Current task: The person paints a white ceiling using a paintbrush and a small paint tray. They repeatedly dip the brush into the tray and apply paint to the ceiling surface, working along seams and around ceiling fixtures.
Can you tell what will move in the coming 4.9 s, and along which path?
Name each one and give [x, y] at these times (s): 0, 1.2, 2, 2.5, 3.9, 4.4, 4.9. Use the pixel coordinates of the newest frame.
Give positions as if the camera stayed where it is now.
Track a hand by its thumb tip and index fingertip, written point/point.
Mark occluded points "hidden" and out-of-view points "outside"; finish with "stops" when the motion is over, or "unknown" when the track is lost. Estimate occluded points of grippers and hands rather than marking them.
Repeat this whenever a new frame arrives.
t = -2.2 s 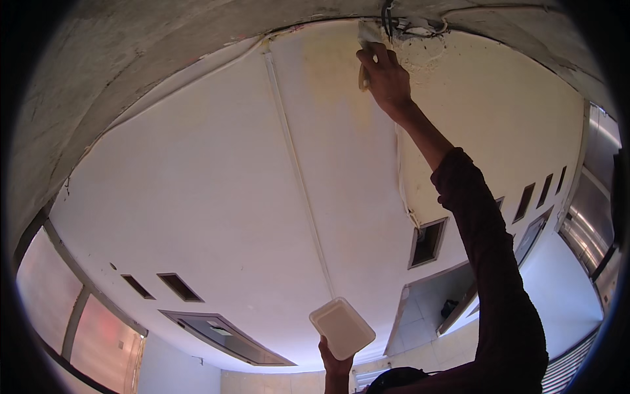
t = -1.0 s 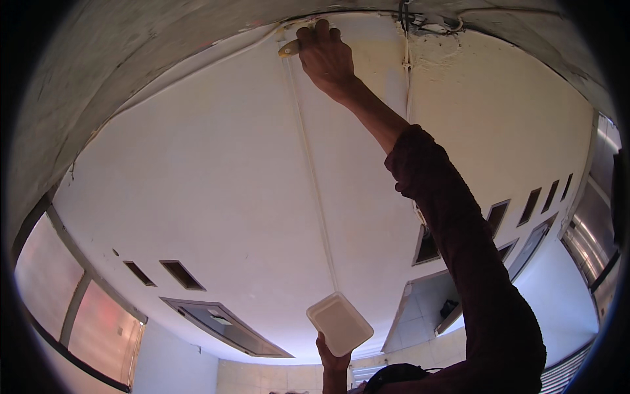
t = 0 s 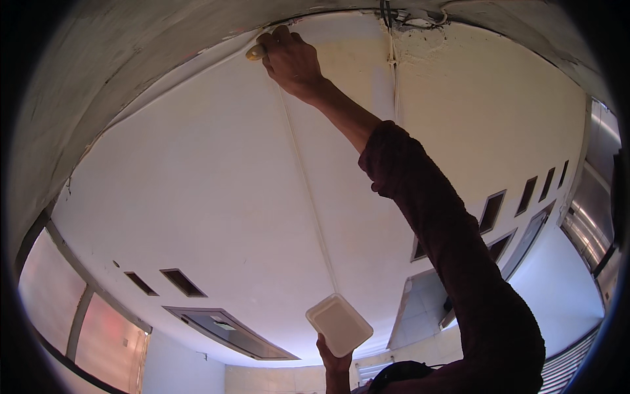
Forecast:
paintbrush with yellow handle: [261, 48] [343, 43] [379, 50] [373, 69] [424, 58] [433, 92] [415, 117]
right hand: [268, 54]/[266, 46] [340, 47]/[338, 34] [376, 60]/[372, 48] [375, 79]/[364, 72] [424, 57]/[424, 52] [428, 89]/[428, 86] [413, 120]/[412, 113]

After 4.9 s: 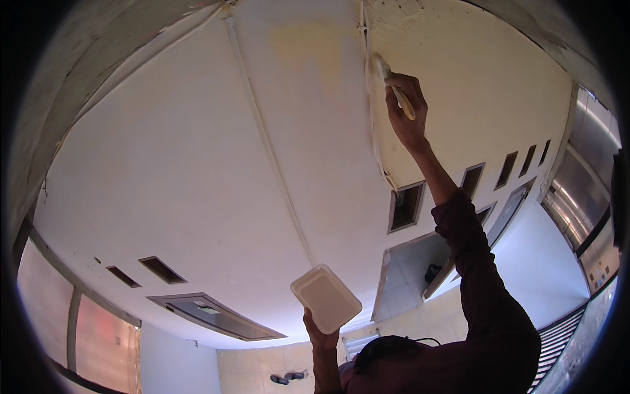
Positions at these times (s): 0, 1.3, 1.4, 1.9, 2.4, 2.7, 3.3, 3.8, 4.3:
paintbrush with yellow handle: [394, 86] [408, 169] [408, 183] [391, 203] [408, 202] [396, 203] [410, 214] [405, 210] [393, 209]
right hand: [391, 89]/[390, 81] [410, 170]/[411, 165] [409, 183]/[410, 179] [386, 212]/[387, 210] [405, 205]/[407, 202] [390, 202]/[392, 201] [408, 214]/[411, 212] [401, 214]/[404, 210] [387, 211]/[391, 207]

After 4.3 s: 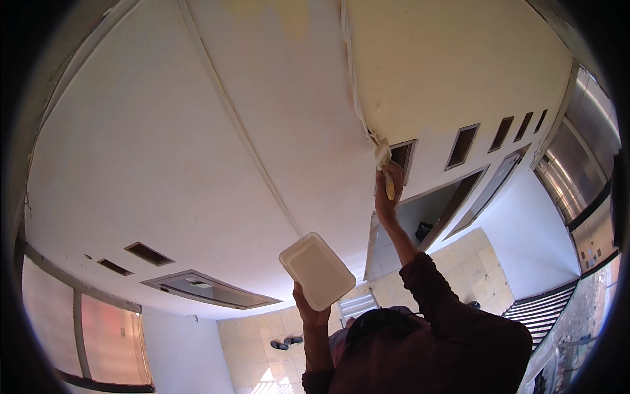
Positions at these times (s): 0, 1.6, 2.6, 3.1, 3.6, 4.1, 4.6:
paintbrush with yellow handle: [386, 170] [348, 179] [357, 208] [366, 88] outside [255, 23] [345, 17]
small white rectangular paint tray: [317, 271] [326, 253] [330, 247] [318, 254] [312, 266] stops
left hand: [292, 283]/[306, 267] [301, 263]/[319, 245] [305, 260]/[321, 242] [292, 267]/[309, 249] [291, 278]/[304, 259] stops
right hand: [380, 173]/[384, 168] [346, 172]/[344, 170] [353, 210]/[354, 209] [376, 85]/[369, 80] outside [258, 28]/[254, 16] [339, 21]/[337, 8]

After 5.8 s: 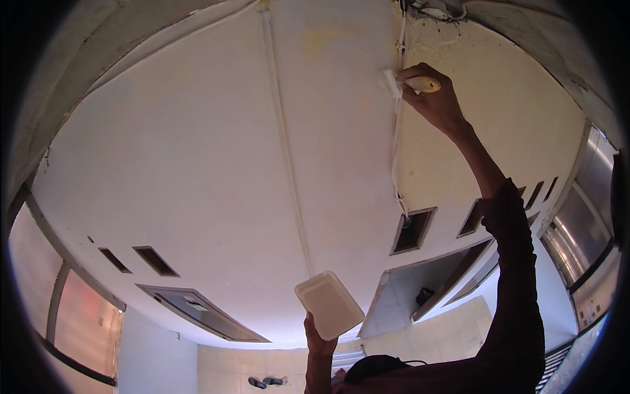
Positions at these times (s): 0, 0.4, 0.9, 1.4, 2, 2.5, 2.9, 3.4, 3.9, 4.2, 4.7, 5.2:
paintbrush with yellow handle: [408, 85] [407, 26] [382, 120] [375, 81] [368, 158] [349, 19] [341, 88] [321, 31] [317, 56] [318, 73] [308, 61] [299, 48]
right hand: [404, 88]/[402, 81] [400, 30]/[401, 19] [388, 131]/[378, 123] [379, 86]/[373, 78] [371, 157]/[364, 150] [350, 25]/[347, 13] [352, 97]/[336, 90] [322, 38]/[319, 30] [326, 61]/[311, 54] [325, 73]/[313, 68] [303, 4]/outside [309, 47]/[288, 40]

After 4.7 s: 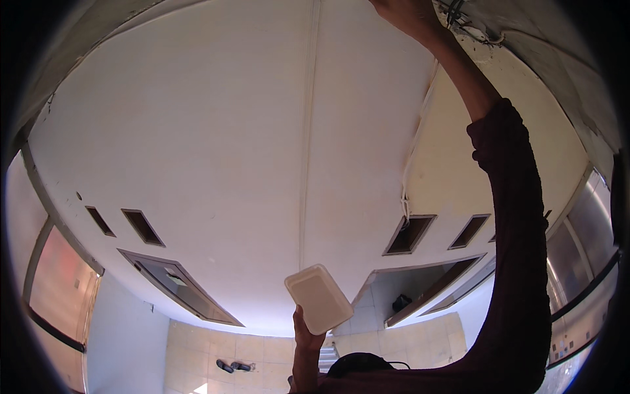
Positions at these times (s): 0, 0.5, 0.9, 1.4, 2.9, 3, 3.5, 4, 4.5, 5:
paintbrush with yellow handle: [354, 45] [348, 30] [342, 65] [379, 34] [414, 73] [406, 91] [415, 3] [376, 93] [386, 4] [349, 179]
right hand: outside [358, 32]/[341, 20] [352, 73]/[337, 66] [380, 40]/[377, 32] [415, 79]/[410, 68] [408, 91]/[403, 80] outside [376, 99]/[372, 89] [386, 10]/outside [352, 181]/[346, 175]

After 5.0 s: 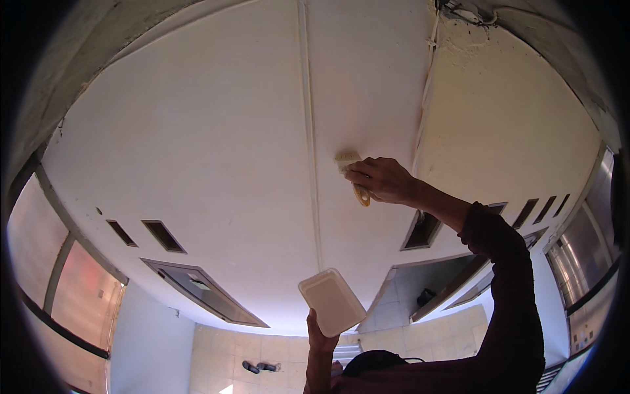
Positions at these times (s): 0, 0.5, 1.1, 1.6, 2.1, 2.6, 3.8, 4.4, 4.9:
paintbrush with yellow handle: [355, 177] [379, 63] [362, 133] [344, 42] [345, 158] [372, 94] [336, 148] [412, 111] [431, 56]
right hand: [360, 179]/[352, 173] [381, 74]/[374, 63] [368, 139]/[362, 133] [356, 51]/[340, 40] [345, 165]/[343, 157] [371, 104]/[366, 92] [341, 152]/[333, 147] [412, 117]/[409, 108] [428, 64]/[422, 50]

